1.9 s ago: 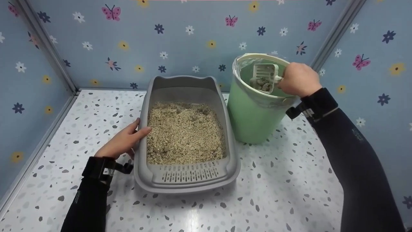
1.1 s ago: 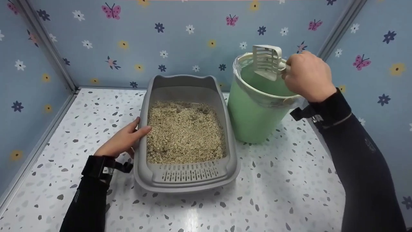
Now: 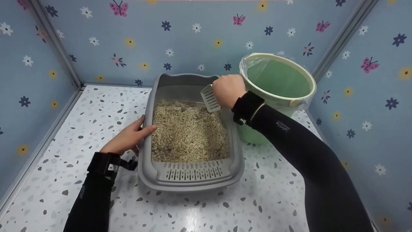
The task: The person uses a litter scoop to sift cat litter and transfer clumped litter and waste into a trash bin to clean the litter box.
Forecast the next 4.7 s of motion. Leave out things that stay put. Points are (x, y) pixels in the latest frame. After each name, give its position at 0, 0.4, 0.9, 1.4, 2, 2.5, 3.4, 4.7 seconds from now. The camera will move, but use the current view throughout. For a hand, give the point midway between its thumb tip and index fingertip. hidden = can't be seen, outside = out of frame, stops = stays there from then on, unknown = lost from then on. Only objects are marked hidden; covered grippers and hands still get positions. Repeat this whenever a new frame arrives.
white slotted litter scoop: (211, 98) (214, 106) (211, 107) (205, 103) (197, 99) (190, 99) (182, 105) (171, 103)
right hand: (218, 90) (215, 87) (208, 87) (208, 86) (201, 85) (196, 86) (189, 96) (179, 95)

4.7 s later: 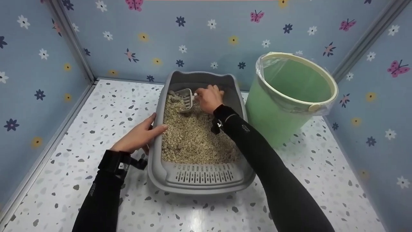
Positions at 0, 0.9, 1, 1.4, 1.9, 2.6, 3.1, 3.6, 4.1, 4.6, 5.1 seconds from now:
white slotted litter scoop: (183, 101) (179, 104) (180, 105) (185, 102) (191, 103) (200, 86) (203, 83) (203, 83) (205, 85) (209, 82) (206, 88)
right hand: (190, 93) (190, 99) (191, 104) (201, 98) (208, 97) (212, 97) (212, 99) (212, 100) (213, 102) (214, 98) (215, 105)

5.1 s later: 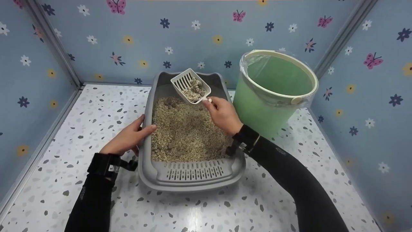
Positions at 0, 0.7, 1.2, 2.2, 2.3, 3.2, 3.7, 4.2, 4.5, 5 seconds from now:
white slotted litter scoop: (192, 87) (203, 112) (202, 107) (198, 84) (196, 88) (202, 118) (200, 106) (242, 63) (268, 67) (278, 78)
right hand: (202, 103) (217, 112) (215, 111) (206, 100) (205, 99) (215, 119) (216, 110) (257, 78) (283, 76) (297, 79)

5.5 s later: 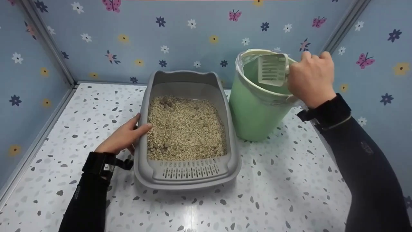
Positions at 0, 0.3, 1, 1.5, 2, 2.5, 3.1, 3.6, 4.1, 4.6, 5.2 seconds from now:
white slotted litter scoop: (274, 70) (268, 52) (213, 102) (210, 106) (208, 109) (203, 107) (193, 102) (181, 103) (174, 104) (168, 102) (166, 99)
right hand: (294, 72) (283, 57) (224, 92) (205, 91) (204, 90) (204, 87) (199, 89) (185, 95) (181, 97) (176, 97) (175, 97)

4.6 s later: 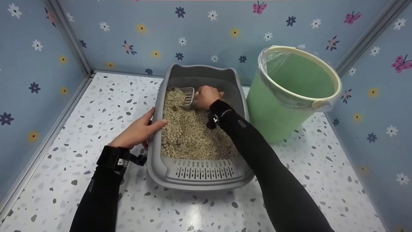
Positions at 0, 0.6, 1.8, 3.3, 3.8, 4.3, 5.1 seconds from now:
white slotted litter scoop: (183, 97) (181, 94) (183, 91) (209, 71) (211, 68) (205, 108) (208, 111)
right hand: (191, 92) (190, 92) (195, 93) (213, 89) (213, 88) (216, 112) (218, 113)

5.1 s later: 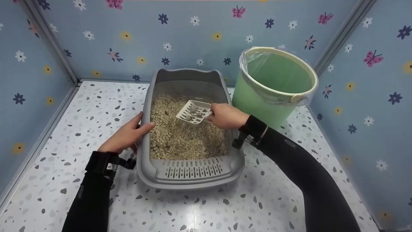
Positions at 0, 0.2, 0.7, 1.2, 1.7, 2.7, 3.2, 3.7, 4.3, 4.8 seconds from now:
white slotted litter scoop: (195, 112) (193, 112) (192, 89) (196, 77) (199, 82) (279, 59) (274, 66) (271, 49) (205, 96) (213, 110)
right hand: (204, 114) (203, 114) (203, 102) (205, 96) (210, 98) (286, 72) (293, 76) (286, 64) (225, 94) (213, 91)

